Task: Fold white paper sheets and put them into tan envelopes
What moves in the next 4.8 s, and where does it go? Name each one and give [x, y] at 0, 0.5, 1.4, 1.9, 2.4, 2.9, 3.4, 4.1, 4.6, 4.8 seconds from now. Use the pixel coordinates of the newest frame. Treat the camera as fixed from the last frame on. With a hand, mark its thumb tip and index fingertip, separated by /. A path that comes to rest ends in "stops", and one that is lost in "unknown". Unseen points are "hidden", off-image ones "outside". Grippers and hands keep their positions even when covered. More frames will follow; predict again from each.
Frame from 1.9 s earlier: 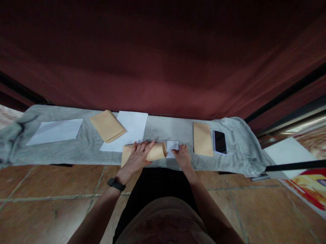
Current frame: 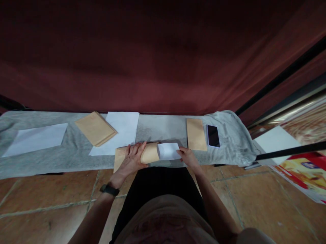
tan envelope: [137, 156] [144, 157] [146, 157] [148, 155] [155, 140] [158, 137] [160, 138] [159, 141] stops
left hand: [146, 163]/[145, 143] [153, 166]/[155, 145] [154, 165]/[155, 145] [155, 164]/[158, 145] [159, 153]/[155, 148] [157, 150]/[152, 141] [154, 150]/[152, 141] [165, 135]/[166, 127] [166, 138]/[169, 131] [166, 146]/[170, 137]
right hand: [178, 152]/[177, 156] [167, 155]/[165, 159] [166, 156]/[165, 156] [168, 155]/[167, 156] [166, 152]/[165, 150] [167, 152]/[166, 154] [173, 146]/[171, 142] [165, 149]/[161, 143] [166, 148]/[162, 146] [170, 145]/[167, 144]

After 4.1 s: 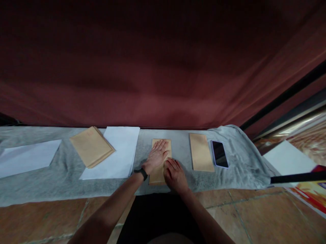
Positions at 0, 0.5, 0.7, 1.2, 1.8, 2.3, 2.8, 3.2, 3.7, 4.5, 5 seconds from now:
left hand: [167, 152]/[168, 144] [169, 157]/[172, 148] [169, 166]/[173, 156] [167, 188]/[172, 174] [164, 186]/[167, 176] [153, 168]/[152, 159] [155, 162]/[156, 159] [155, 166]/[156, 160] [155, 164]/[153, 156] [157, 177]/[160, 171] [160, 177]/[162, 169]
right hand: [168, 171]/[164, 163] [169, 169]/[165, 166] [174, 166]/[170, 163] [166, 154]/[165, 145] [166, 162]/[164, 152] [175, 162]/[173, 154] [173, 155]/[170, 152] [171, 164]/[167, 163] [172, 163]/[171, 156] [169, 177]/[166, 171] [168, 178]/[165, 171]

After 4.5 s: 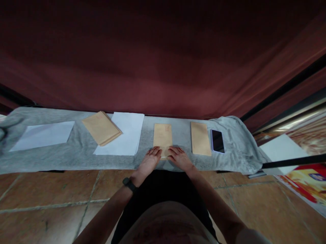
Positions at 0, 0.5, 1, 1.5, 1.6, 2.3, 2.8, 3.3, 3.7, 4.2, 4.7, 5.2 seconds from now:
left hand: [159, 157]/[162, 152] [161, 157]/[164, 151] [170, 139]/[171, 132] [171, 144]/[172, 137] [170, 147]/[172, 140] [165, 160]/[168, 152] [160, 157]/[165, 153] [158, 159]/[163, 151] [169, 144]/[171, 136] [173, 136]/[171, 129] [163, 149]/[163, 141] [166, 168]/[165, 155]
right hand: [169, 158]/[167, 153] [169, 158]/[166, 152] [171, 155]/[167, 153] [171, 155]/[168, 153] [171, 155]/[168, 154] [172, 156]/[169, 155] [171, 156]/[167, 155] [166, 164]/[167, 154] stops

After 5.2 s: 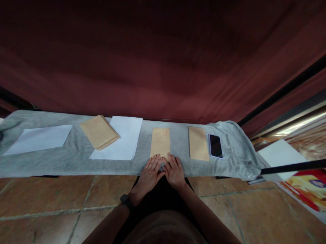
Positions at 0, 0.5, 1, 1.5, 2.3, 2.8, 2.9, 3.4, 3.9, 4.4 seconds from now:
left hand: [164, 173]/[162, 160] [164, 174]/[165, 161] [164, 173]/[165, 161] [164, 173]/[164, 161] [157, 172]/[160, 161] [169, 150]/[168, 141] [170, 146]/[168, 137] [169, 145]/[168, 137] [154, 161]/[152, 152] [156, 157]/[152, 147]
right hand: [164, 169]/[163, 159] [167, 160]/[165, 153] [163, 142]/[166, 134] [163, 142]/[167, 135] [163, 173]/[164, 161] [161, 173]/[162, 162] [161, 173]/[162, 162] [160, 173]/[162, 161] [160, 173]/[162, 161] [160, 170]/[162, 159]

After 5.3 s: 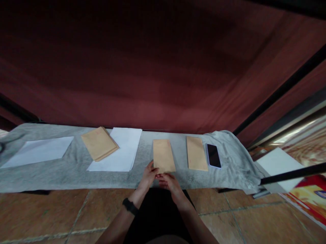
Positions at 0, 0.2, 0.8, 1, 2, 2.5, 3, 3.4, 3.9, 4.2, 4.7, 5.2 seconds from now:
left hand: [162, 168]/[159, 162] [159, 169]/[155, 162] [170, 157]/[169, 150] [170, 152]/[169, 144] [157, 176]/[166, 171] [154, 180]/[164, 173] [167, 186]/[171, 174] [169, 189]/[172, 175] [167, 189]/[169, 176] [165, 186]/[167, 172] [169, 165]/[172, 157] [171, 154]/[168, 145]
right hand: [162, 172]/[158, 177] [167, 177]/[163, 171] [161, 182]/[161, 172] [161, 183]/[161, 171] [171, 180]/[168, 170] [171, 175]/[165, 168] [164, 151]/[163, 144] [164, 157]/[162, 149] [165, 184]/[166, 169] [167, 184]/[166, 171] [166, 185]/[164, 174] [165, 184]/[163, 173]

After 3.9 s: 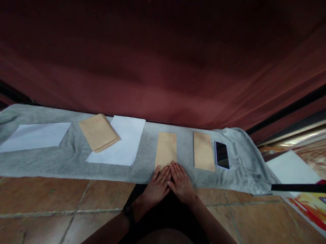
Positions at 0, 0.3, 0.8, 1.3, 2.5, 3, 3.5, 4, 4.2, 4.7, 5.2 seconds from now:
left hand: [170, 186]/[173, 173] [169, 183]/[171, 169] [173, 161]/[176, 153] [176, 150]/[174, 140] [170, 186]/[173, 169] [167, 188]/[171, 172] [164, 186]/[167, 170] [163, 185]/[167, 172] [163, 184]/[167, 172] [163, 183]/[166, 171] [175, 152]/[176, 144]
right hand: [168, 182]/[170, 166] [171, 182]/[171, 168] [169, 182]/[168, 171] [169, 181]/[167, 170] [173, 180]/[171, 170] [175, 180]/[174, 170] [171, 179]/[173, 167] [167, 160]/[170, 150] [168, 147]/[171, 140] [168, 169]/[171, 159] [168, 179]/[170, 167]

